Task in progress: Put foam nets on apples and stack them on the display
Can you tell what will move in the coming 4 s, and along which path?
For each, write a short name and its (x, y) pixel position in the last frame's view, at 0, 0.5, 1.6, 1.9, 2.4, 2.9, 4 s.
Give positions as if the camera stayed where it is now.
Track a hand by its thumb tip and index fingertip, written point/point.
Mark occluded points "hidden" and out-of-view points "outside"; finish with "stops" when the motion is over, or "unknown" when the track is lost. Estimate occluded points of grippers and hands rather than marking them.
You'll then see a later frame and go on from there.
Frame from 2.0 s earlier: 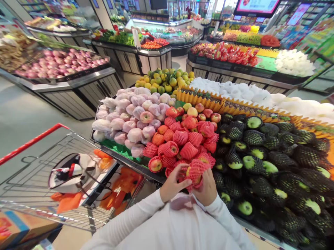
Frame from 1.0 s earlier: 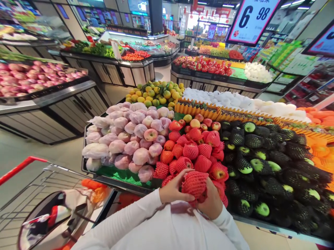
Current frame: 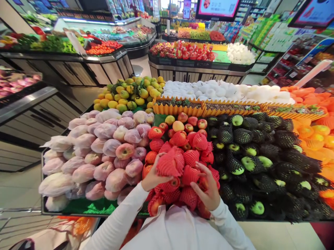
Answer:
apple in red foam net: (170, 164) (162, 155) (161, 149) (157, 152) (157, 152) hidden hidden
apple in red foam net: (199, 142) (199, 142) (216, 168) (205, 183) (212, 165) (215, 165) (215, 165)
red foam net: hidden hidden hidden hidden (175, 164) (172, 161) (165, 187)
left hand: (173, 178)/(167, 154) (164, 165)/(161, 149) (169, 160)/(163, 141) (183, 173)/(185, 172) (163, 165)/(164, 165) (159, 159)/(160, 159) (157, 183)/(159, 180)
right hand: (193, 183)/(196, 167) (192, 161)/(193, 148) (213, 176)/(214, 156) (205, 195)/(200, 167) (208, 166)/(211, 159) (209, 153)/(214, 141) (203, 147)/(206, 134)

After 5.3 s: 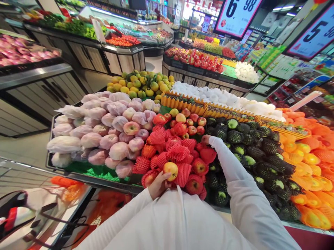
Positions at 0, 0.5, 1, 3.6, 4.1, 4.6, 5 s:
red foam net: (181, 174) (182, 180) (190, 165) hidden hidden (186, 199) (207, 189)
yellow-red apple: (170, 171) (174, 171) (175, 175) hidden hidden (193, 223) (220, 209)
left hand: (172, 174)/(174, 172) (170, 170)/(179, 170) (180, 186)/(173, 165) unknown
right hand: (200, 142)/(202, 142) (182, 152)/(178, 145) (192, 167)/(190, 164) unknown

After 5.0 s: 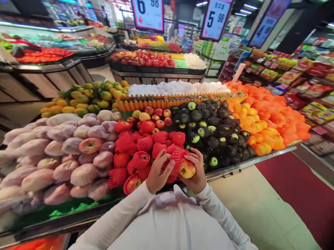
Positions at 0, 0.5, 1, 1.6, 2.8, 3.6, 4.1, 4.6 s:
red foam net: (175, 160) (186, 151) (175, 149) (175, 153) (162, 149) (171, 158) (164, 156) (153, 162)
yellow-red apple: (187, 168) (191, 158) (178, 154) (177, 157) (162, 154) (163, 158) (170, 149) (170, 123)
left hand: (173, 161)/(174, 161) (198, 165)/(186, 149) (181, 157)/(164, 152) (182, 163)/(171, 150) (168, 157)/(156, 150) (171, 161)/(164, 154) (169, 157)/(162, 151) (158, 164)/(156, 157)
right hand: (178, 173)/(185, 157) (192, 163)/(191, 147) (190, 152)/(190, 153) (182, 162)/(176, 149) (180, 154)/(177, 148) (180, 163)/(174, 156) (170, 159)/(168, 143) (171, 129)/(171, 119)

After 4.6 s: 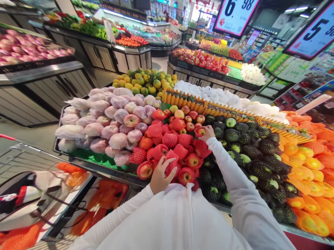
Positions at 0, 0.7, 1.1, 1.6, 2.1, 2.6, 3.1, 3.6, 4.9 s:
red foam net: (171, 163) (172, 159) (176, 158) (175, 158) (178, 159) (174, 164) (178, 176) (178, 173) (182, 171)
red apple: hidden (199, 127) (199, 127) (202, 126) (207, 125) (194, 158) (182, 162) (175, 158) (182, 170)
left hand: (175, 168)/(175, 160) (176, 169)/(176, 156) (175, 169)/(176, 155) (176, 169)/(176, 154) (172, 170)/(177, 159) (171, 162)/(168, 161) (185, 168)/(184, 156) (179, 163)/(173, 151) (183, 169)/(184, 165)
right hand: (199, 138)/(202, 128) (188, 142)/(188, 136) (187, 139)/(189, 136) (193, 136)/(192, 129) (203, 131)/(208, 124) (188, 165)/(195, 148) (184, 172)/(186, 156) (188, 171)/(189, 169) (180, 176)/(185, 162)

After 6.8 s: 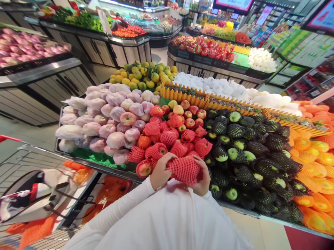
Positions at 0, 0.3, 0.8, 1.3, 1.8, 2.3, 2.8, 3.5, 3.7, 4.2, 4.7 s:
red foam net: (184, 169) (191, 167) (191, 164) (188, 168) (183, 169) (196, 142) (188, 140) stops
red apple: (192, 172) (194, 169) (192, 170) (190, 171) (185, 174) (197, 144) (188, 141) stops
left hand: (175, 168)/(179, 162) (179, 172)/(178, 169) (183, 169)/(184, 169) (179, 168)/(180, 162) (175, 157)/(173, 159) (170, 156)/(171, 159) (174, 137)/(174, 136) (182, 130)/(177, 116) (181, 136)/(180, 127) (116, 143)/(106, 133) outside
right hand: (184, 180)/(195, 161) (191, 171)/(201, 158) (196, 167)/(199, 159) (189, 173)/(197, 159) (188, 180)/(194, 156) (193, 144)/(201, 136) (192, 146)/(199, 132) (204, 153)/(204, 145) (201, 151)/(201, 144) (191, 167)/(191, 158) (173, 178)/(172, 167)

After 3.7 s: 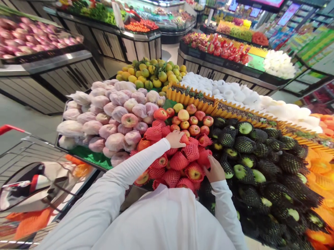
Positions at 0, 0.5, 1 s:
left hand: (184, 145)/(183, 134) (112, 151)/(103, 138) outside
right hand: (203, 164)/(205, 155) (191, 185)/(192, 174) (170, 192)/(170, 180)

